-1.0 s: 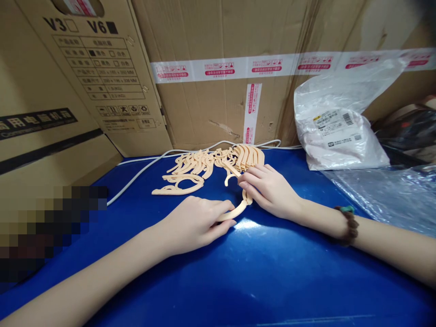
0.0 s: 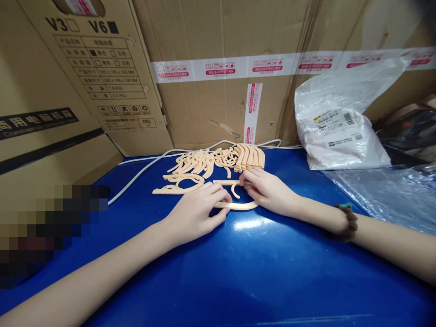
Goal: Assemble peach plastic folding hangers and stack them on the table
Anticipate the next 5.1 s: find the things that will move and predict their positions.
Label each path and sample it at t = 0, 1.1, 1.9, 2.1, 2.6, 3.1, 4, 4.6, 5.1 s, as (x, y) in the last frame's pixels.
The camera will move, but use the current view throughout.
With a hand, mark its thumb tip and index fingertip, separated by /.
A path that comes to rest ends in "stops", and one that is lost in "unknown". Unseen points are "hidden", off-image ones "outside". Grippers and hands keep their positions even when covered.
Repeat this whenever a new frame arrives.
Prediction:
peach folding hanger body: (242, 194) (237, 193) (231, 195) (231, 196) (232, 189) (232, 189) (233, 188) (236, 188) (242, 181)
peach curved hanger arm: hidden hidden hidden hidden hidden hidden (190, 107) (217, 186) (216, 186)
left hand: (228, 208)/(228, 208) (226, 206)/(229, 203) (229, 207)/(230, 205) (224, 200)/(226, 199) (198, 159)/(197, 162) (199, 153)/(190, 156) (197, 103)/(189, 108) (221, 188)/(213, 195) (218, 185)/(210, 198)
right hand: (249, 186)/(244, 188) (246, 184)/(242, 187) (237, 201)/(235, 197) (234, 214)/(233, 199) (236, 200)/(241, 200) (236, 201)/(240, 201) (236, 201)/(240, 200) (241, 200)/(243, 203) (242, 197)/(243, 198)

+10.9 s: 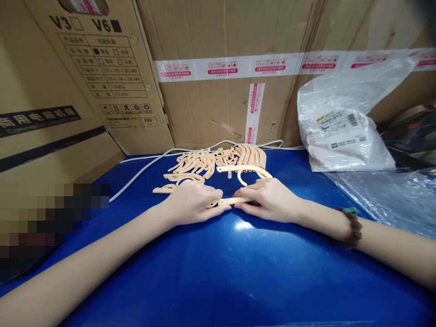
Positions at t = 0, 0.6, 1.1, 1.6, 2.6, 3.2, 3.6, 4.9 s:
peach folding hanger body: (242, 183) (238, 185) (236, 189) (240, 190) (242, 193) (241, 194) (243, 197) (244, 199)
peach curved hanger arm: (213, 203) (211, 203) (208, 203) (209, 200) (189, 193) (191, 190) (206, 196) (226, 203)
left hand: (226, 205)/(207, 207) (224, 209)/(204, 210) (223, 209)/(199, 209) (205, 205)/(206, 206) (188, 177)/(178, 187) (195, 172)/(184, 184) (209, 182)/(212, 185) (218, 212)/(235, 203)
right hand: (238, 206)/(235, 201) (240, 205)/(238, 202) (243, 189)/(243, 191) (244, 185)/(240, 185) (248, 182)/(237, 180) (248, 184)/(236, 182) (247, 184)/(238, 181) (244, 185)/(239, 181)

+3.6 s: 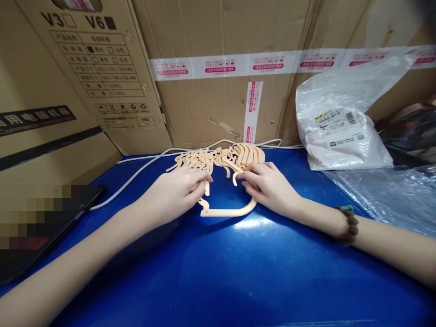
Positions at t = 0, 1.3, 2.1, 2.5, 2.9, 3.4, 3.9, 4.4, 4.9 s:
peach folding hanger body: (242, 196) (243, 199) (241, 199) (241, 199) (240, 199) (240, 199) (240, 197) (235, 206) (228, 216)
peach curved hanger arm: (204, 196) (224, 203) (222, 202) (222, 203) (222, 204) (219, 203) (219, 200) (218, 196) (221, 195)
left hand: (207, 182)/(211, 184) (216, 212)/(233, 202) (216, 202)/(213, 206) (215, 206)/(211, 206) (216, 205)/(213, 205) (217, 202)/(215, 204) (217, 196)/(215, 194) (218, 187)/(216, 180) (226, 203)/(225, 180)
right hand: (246, 183)/(236, 180) (242, 184)/(238, 180) (245, 182)/(238, 180) (244, 183)/(238, 181) (245, 180)/(238, 180) (245, 181)/(238, 181) (244, 183)/(237, 183) (237, 198)/(233, 199) (235, 217)/(230, 208)

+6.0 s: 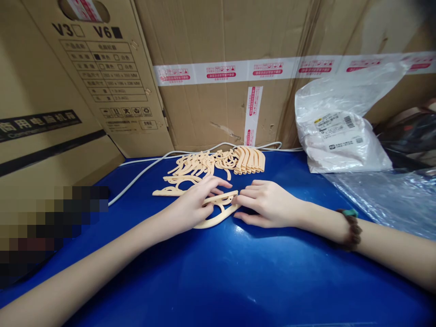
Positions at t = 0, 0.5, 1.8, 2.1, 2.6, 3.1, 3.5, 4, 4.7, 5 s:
peach folding hanger body: (217, 211) (217, 207) (212, 206) (212, 206) (212, 208) (213, 208) (212, 207) (225, 206) (217, 205) (219, 204)
peach curved hanger arm: hidden hidden hidden hidden hidden (189, 163) (194, 151) (237, 177) (248, 181) (237, 183)
left hand: (213, 205)/(231, 191) (211, 201)/(229, 192) (194, 166)/(190, 168) (195, 167)/(189, 168) (195, 167)/(189, 169) (190, 165)/(189, 167) (195, 155)/(199, 163) (240, 200)/(232, 206) (213, 197)/(218, 190) (216, 194)/(215, 195)
right hand: (237, 216)/(238, 209) (237, 212)/(241, 211) (236, 212)/(239, 208) (236, 214)/(240, 209) (237, 218)/(242, 214) (237, 217)/(245, 214) (237, 218)/(234, 206) (243, 201)/(230, 186) (247, 186)/(246, 189) (243, 198)/(242, 197)

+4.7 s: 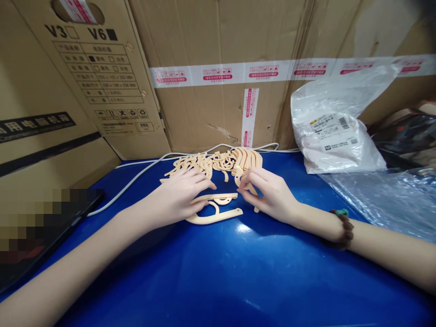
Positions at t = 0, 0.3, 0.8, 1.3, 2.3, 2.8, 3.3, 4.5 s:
peach folding hanger body: (213, 208) (216, 207) (215, 205) (223, 205) (229, 200) (229, 200) (231, 200) (232, 202)
peach curved hanger arm: (221, 201) (222, 198) (221, 193) (225, 191) hidden hidden hidden hidden
peach curved hanger arm: (244, 183) (234, 185) (238, 179) (235, 176) (250, 194) (252, 195) (251, 196) (251, 200)
left hand: (210, 199)/(214, 193) (213, 197)/(212, 197) (211, 195)/(216, 193) (232, 223)/(225, 225) (236, 205)/(231, 210) (236, 206)/(234, 208) (236, 210)/(240, 210) (235, 211)/(243, 210)
right hand: (243, 188)/(242, 191) (240, 200)/(239, 199) (242, 193)/(243, 192) (242, 180)/(235, 176) (254, 199)/(248, 201) (249, 204)/(247, 203) (248, 205)/(240, 205) (251, 206)/(237, 204)

